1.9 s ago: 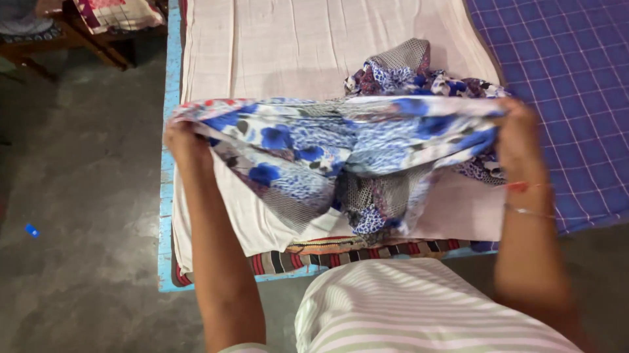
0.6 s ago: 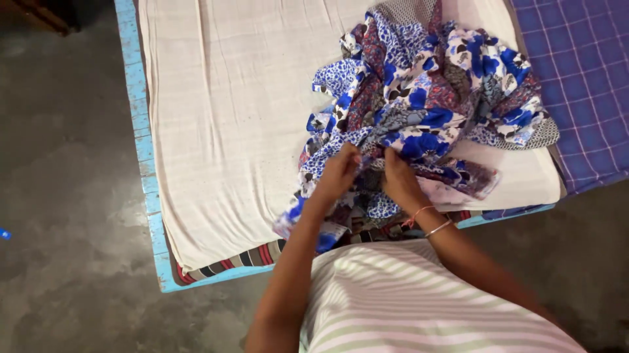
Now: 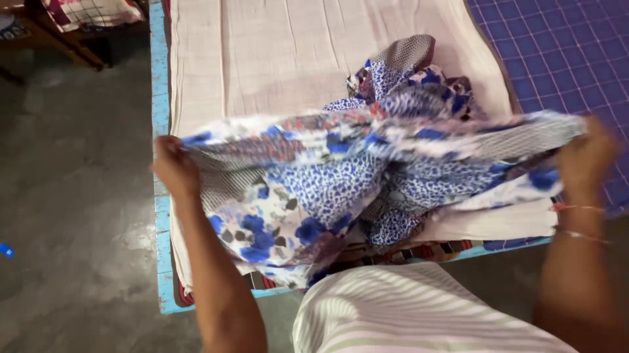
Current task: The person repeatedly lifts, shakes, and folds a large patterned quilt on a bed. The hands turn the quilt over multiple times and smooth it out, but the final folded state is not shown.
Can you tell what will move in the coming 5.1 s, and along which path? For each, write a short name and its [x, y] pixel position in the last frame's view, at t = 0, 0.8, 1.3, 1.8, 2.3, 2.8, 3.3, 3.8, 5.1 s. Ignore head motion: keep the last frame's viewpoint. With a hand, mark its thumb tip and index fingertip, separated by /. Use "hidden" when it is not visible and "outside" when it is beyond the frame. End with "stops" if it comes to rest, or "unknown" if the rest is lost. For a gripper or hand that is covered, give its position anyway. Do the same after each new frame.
blue floral patchwork quilt: [364, 167] [401, 159] [384, 168] [374, 168] [377, 166] [378, 173] [358, 173] [365, 170] [367, 173]
left hand: [174, 152]/[176, 143] [352, 175]/[350, 170] [276, 117]/[284, 116] [272, 157]/[261, 154] [341, 170]/[341, 155] [331, 150]/[337, 136] [216, 120]/[216, 116] [330, 170]/[319, 146] [250, 135]/[241, 129]
right hand: [560, 148]/[554, 133] [390, 211]/[394, 190] [434, 163]/[427, 161] [475, 177]/[469, 168] [389, 186]/[397, 164] [436, 145]/[428, 138] [542, 128]/[535, 122] [413, 192]/[424, 157] [513, 140]/[511, 140]

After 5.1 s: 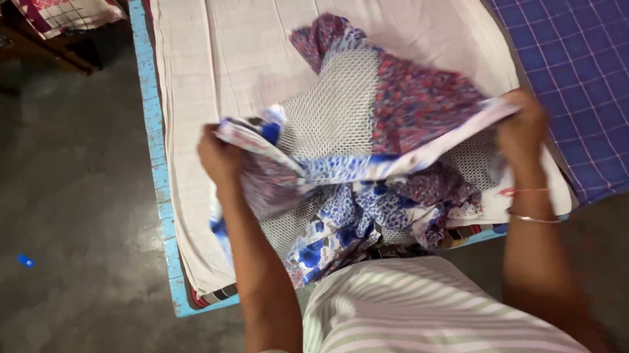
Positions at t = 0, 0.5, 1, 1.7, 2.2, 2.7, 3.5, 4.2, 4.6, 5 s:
blue floral patchwork quilt: [354, 157] [366, 159] [350, 153] [408, 123] [480, 143] [470, 167] [462, 137] [445, 156] [435, 154] [416, 141]
left hand: [232, 133]/[222, 127] [371, 153]/[368, 127] [253, 129]/[252, 115] [429, 117]/[429, 75] [487, 140]/[438, 78] [499, 126]/[495, 101] [470, 134]/[465, 132] [396, 176]/[349, 154] [349, 152]/[349, 140] [331, 148]/[339, 133]
right hand: [501, 105]/[500, 106] [374, 166]/[374, 138] [448, 145]/[442, 131] [435, 149]/[460, 105] [607, 54]/[614, 33] [490, 174]/[498, 120] outside [449, 151]/[461, 95] [506, 152]/[491, 136] [527, 147]/[515, 135]

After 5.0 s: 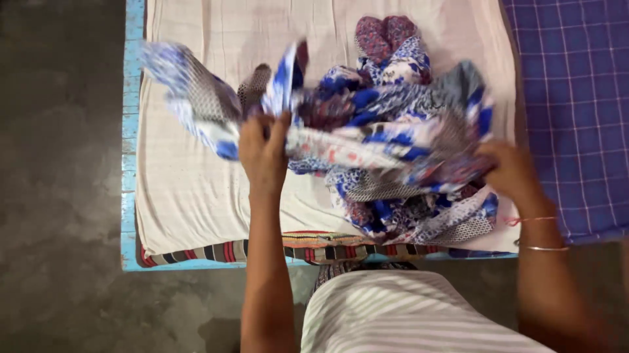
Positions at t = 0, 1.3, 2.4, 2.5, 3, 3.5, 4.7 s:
blue floral patchwork quilt: [374, 137] [350, 162] [286, 79] [288, 75] [319, 97] [314, 106] [307, 111]
left hand: [276, 127]/[285, 111] [251, 163]/[255, 133] outside outside [256, 125]/[216, 91] [162, 100]/[162, 93] [250, 172]/[260, 174]
right hand: [485, 168]/[477, 153] [347, 135]/[332, 107] [250, 161]/[248, 162] [205, 153]/[194, 144] [350, 114]/[374, 76] [467, 91]/[464, 87] [333, 183]/[333, 182]

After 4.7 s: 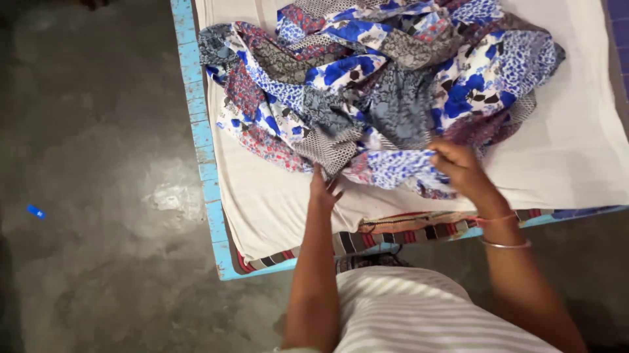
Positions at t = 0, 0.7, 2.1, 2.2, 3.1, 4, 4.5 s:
blue floral patchwork quilt: [378, 93] [366, 132] [320, 150] [324, 149] [314, 148] [418, 125] [423, 117]
left hand: [316, 164]/[322, 166] [301, 204]/[305, 202] [143, 193]/[145, 185] [164, 194]/[165, 195] [253, 198]/[242, 216] [402, 214]/[423, 199] [468, 209]/[491, 144]
right hand: [430, 160]/[427, 160] [334, 237]/[343, 197] [268, 246]/[259, 233] [265, 245]/[255, 234] [309, 233]/[307, 218] [484, 174]/[489, 162] [479, 150]/[470, 149]

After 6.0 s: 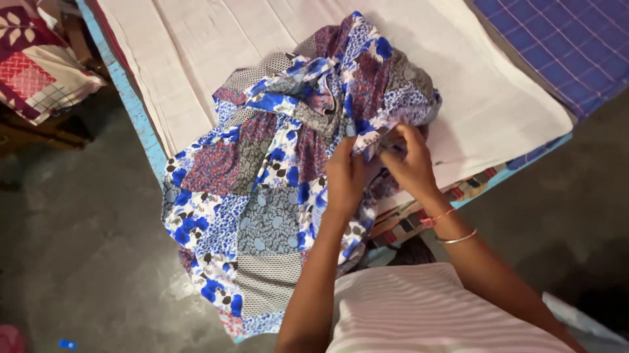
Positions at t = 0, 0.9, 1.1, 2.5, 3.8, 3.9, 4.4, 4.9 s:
blue floral patchwork quilt: [290, 162] [366, 162] [372, 159] [371, 170] [380, 164] [399, 160] [442, 131] [449, 129]
left hand: [362, 157]/[359, 138] [455, 132]/[433, 109] [470, 127]/[472, 101] [373, 144]/[382, 111] [459, 128]/[460, 106] [484, 118]/[489, 90] [587, 109]/[552, 79] [586, 153]/[578, 117]
right hand: [380, 151]/[392, 134] [452, 123]/[459, 114] [473, 116]/[482, 96] [499, 83]/[498, 72] outside outside [557, 98]/[544, 92] [497, 128]/[482, 102]

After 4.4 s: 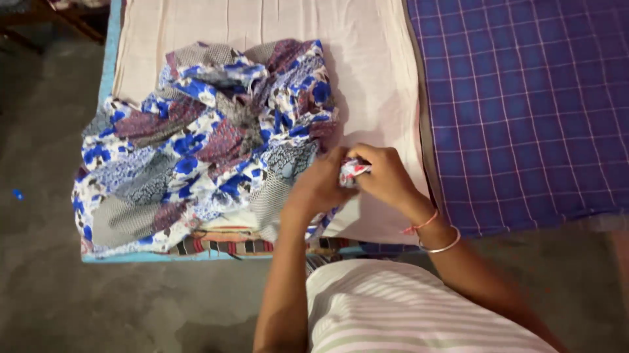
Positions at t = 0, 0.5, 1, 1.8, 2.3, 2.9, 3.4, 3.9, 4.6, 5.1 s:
blue floral patchwork quilt: [216, 142] [222, 143] [206, 163] [164, 201] [194, 173] [188, 172] [195, 174] [199, 173] [194, 169] [185, 170]
left hand: [363, 188]/[349, 147] [285, 213]/[285, 179] [223, 260]/[217, 237] [160, 335]/[163, 304] [279, 176]/[271, 179] [313, 197]/[314, 185] [277, 168]/[266, 156] [322, 198]/[337, 187] [247, 144]/[241, 136] [83, 142]/[82, 144]
right hand: [359, 168]/[351, 158] [329, 174]/[322, 144] [300, 155]/[292, 145] [285, 121]/[280, 127] [313, 211]/[307, 211] [283, 156]/[285, 170] [307, 175]/[308, 179] [295, 158]/[305, 171] [292, 168]/[295, 166] [356, 162]/[365, 162]

